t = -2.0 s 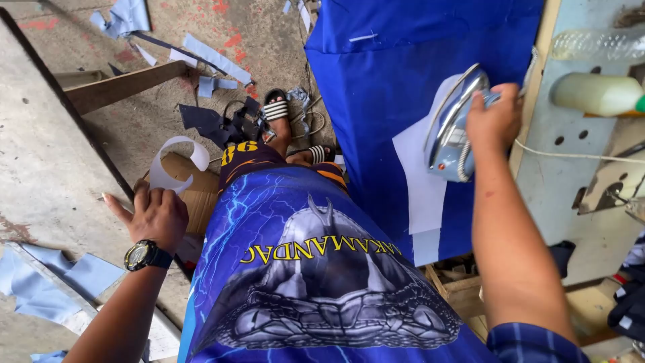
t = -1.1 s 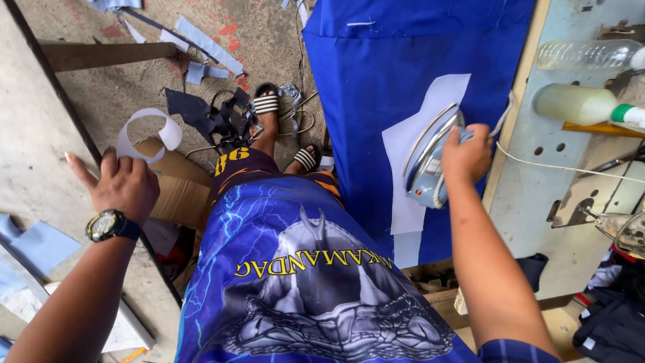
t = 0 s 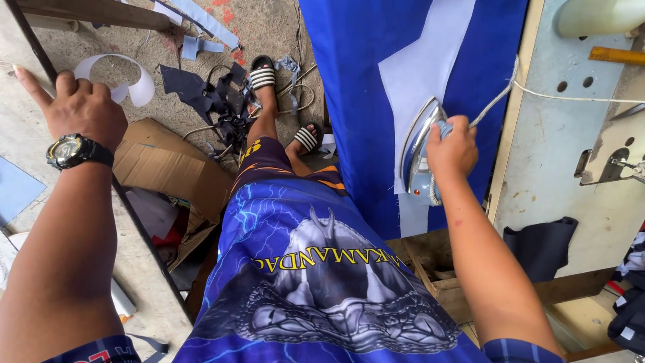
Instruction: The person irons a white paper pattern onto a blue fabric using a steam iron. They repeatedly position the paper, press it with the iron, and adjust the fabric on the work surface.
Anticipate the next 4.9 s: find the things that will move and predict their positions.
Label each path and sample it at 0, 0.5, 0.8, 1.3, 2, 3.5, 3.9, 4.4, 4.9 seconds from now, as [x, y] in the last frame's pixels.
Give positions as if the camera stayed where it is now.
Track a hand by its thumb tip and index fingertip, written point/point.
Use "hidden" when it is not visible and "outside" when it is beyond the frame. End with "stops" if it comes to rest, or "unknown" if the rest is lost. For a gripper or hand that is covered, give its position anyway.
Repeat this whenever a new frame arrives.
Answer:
blue and chrome steam iron: [423, 153] [445, 102] [443, 98] [406, 158] [398, 126] [423, 163] [443, 111] [434, 185] [413, 194]
left hand: [97, 101]/[101, 107] [101, 97]/[107, 103] [96, 97]/[104, 101] [98, 95]/[106, 103] [96, 97]/[105, 102] [97, 100]/[96, 100] stops
right hand: [436, 125]/[450, 125] [462, 64]/[478, 61] [458, 57]/[476, 54] [411, 135]/[426, 129] [403, 97]/[418, 91] [431, 147]/[446, 143] [450, 76]/[467, 71] [440, 167]/[454, 164] [419, 182]/[431, 178]

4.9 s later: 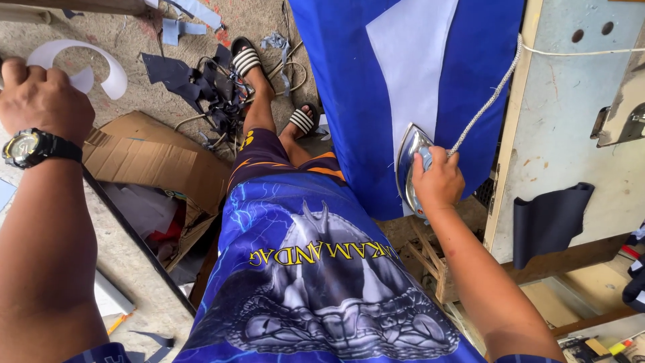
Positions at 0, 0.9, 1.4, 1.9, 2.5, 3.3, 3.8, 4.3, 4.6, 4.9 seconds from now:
blue and chrome steam iron: [413, 169] [406, 156] [397, 118] [394, 39] [410, 143] [370, 36] [405, 143] [421, 150] [427, 67] [438, 3]
curled white paper pattern: [83, 63] [80, 63] [53, 55] [76, 56] [82, 61] [77, 63] [78, 54] [76, 57] [69, 52] [60, 42]
left hand: [63, 86]/[54, 88] [68, 91]/[68, 81] [65, 87]/[72, 87] [65, 82]/[73, 79] [81, 92]/[74, 84] [60, 89]/[65, 89] [54, 86]/[65, 98] [55, 88]/[61, 101] [52, 87]/[58, 93] [50, 82]/[56, 88]
right hand: [418, 156]/[432, 151] [418, 141]/[432, 133] [413, 83]/[431, 73] outside [416, 127]/[432, 122] [383, 3]/outside [413, 127]/[427, 121] [428, 132]/[441, 130] [434, 50]/[451, 47] outside

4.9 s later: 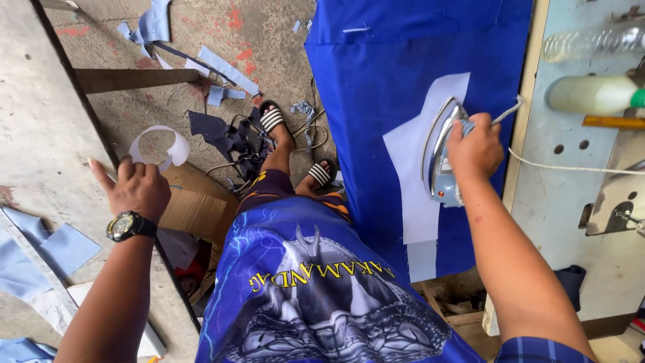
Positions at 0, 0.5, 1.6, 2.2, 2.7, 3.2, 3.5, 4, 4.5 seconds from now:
blue and chrome steam iron: [445, 153] [423, 167] outside outside stops
white paper pattern fused to light blue fabric: [415, 153] [415, 153] [415, 153] [415, 153] [415, 153] [420, 162] [424, 153] [420, 158] [417, 171]
curled white paper pattern: [161, 146] [168, 146] [151, 143] [162, 149] [178, 154] [181, 161] [181, 157] [217, 171] [248, 250]
left hand: [150, 175]/[152, 179] [165, 180]/[158, 181] [157, 185]/[156, 183] [155, 184]/[153, 186] [157, 184]/[152, 191] [159, 185]/[152, 190] [158, 184]/[152, 186] [219, 205]/[215, 204] [229, 267]/[229, 263]
right hand: [459, 123]/[473, 122] [437, 140]/[454, 139] outside [424, 65]/[434, 63] [434, 187]/[446, 186] [437, 191]/[438, 201] [446, 181]/[449, 184] [419, 212]/[420, 204] [419, 209]/[417, 189]

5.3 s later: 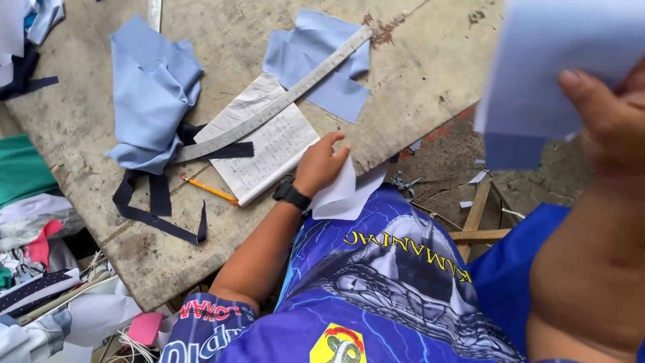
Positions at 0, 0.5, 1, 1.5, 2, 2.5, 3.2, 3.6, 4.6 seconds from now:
white paper pattern fused to light blue fabric: [559, 55] [381, 39] [385, 34] [395, 33] stops
curled white paper pattern: [345, 192] [341, 182] [352, 189] [432, 198] outside outside [501, 304] [476, 276] [472, 268]
light blue cut fabric piece: [317, 66] [317, 66] [329, 80] [461, 159] outside outside outside outside [519, 346]
left hand: [347, 146]/[345, 136] [355, 134]/[339, 102] [372, 147]/[367, 144] [521, 282]/[534, 272] outside outside [537, 343]/[535, 335] [522, 316]/[506, 300] [524, 295]/[519, 284]
right hand: [561, 72]/[589, 33] [419, 80]/[424, 54] [447, 99]/[453, 84] [506, 225]/[477, 168] outside outside outside outside outside

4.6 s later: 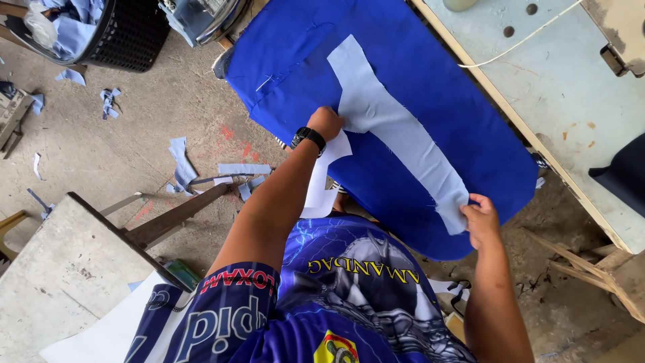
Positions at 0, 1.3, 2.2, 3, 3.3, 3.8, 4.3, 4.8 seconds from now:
curled white paper pattern: [324, 176] [315, 182] [253, 220] [309, 160] [332, 154] [318, 122] [342, 144] [250, 144]
light blue cut fabric piece: [393, 126] [388, 142] [366, 136] stops
left hand: [342, 120]/[336, 121] [341, 136]/[338, 105] [270, 182]/[260, 190] [299, 112]/[303, 119] [324, 133]/[324, 138] [274, 71]/[273, 58] [282, 110]/[279, 109] [274, 87]/[259, 110]
right hand: [461, 207]/[468, 194] [480, 221]/[492, 212] [327, 95]/[339, 67] [333, 166]/[338, 170] [360, 168]/[357, 154] [353, 191]/[346, 185] [401, 175]/[405, 169] [471, 186]/[484, 178]

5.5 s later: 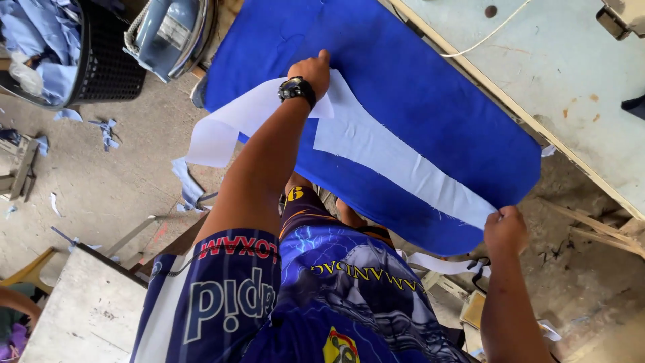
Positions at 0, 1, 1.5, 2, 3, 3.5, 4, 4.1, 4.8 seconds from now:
curled white paper pattern: [247, 113] [229, 147] [274, 186] [316, 156] [359, 106] [361, 120] stops
light blue cut fabric piece: [381, 149] [394, 158] [384, 197] stops
left hand: [315, 68]/[323, 62] [276, 115]/[280, 102] [296, 146]/[281, 144] [267, 78]/[276, 94] [272, 100]/[267, 97] [279, 118]/[280, 121] [279, 117]/[278, 121] [279, 118]/[277, 121] [324, 130]/[312, 104]
right hand: [499, 212]/[501, 212] [494, 222]/[497, 217] [479, 225]/[496, 209] [356, 220]/[322, 180] [442, 152]/[442, 143] [442, 150]/[445, 142] stops

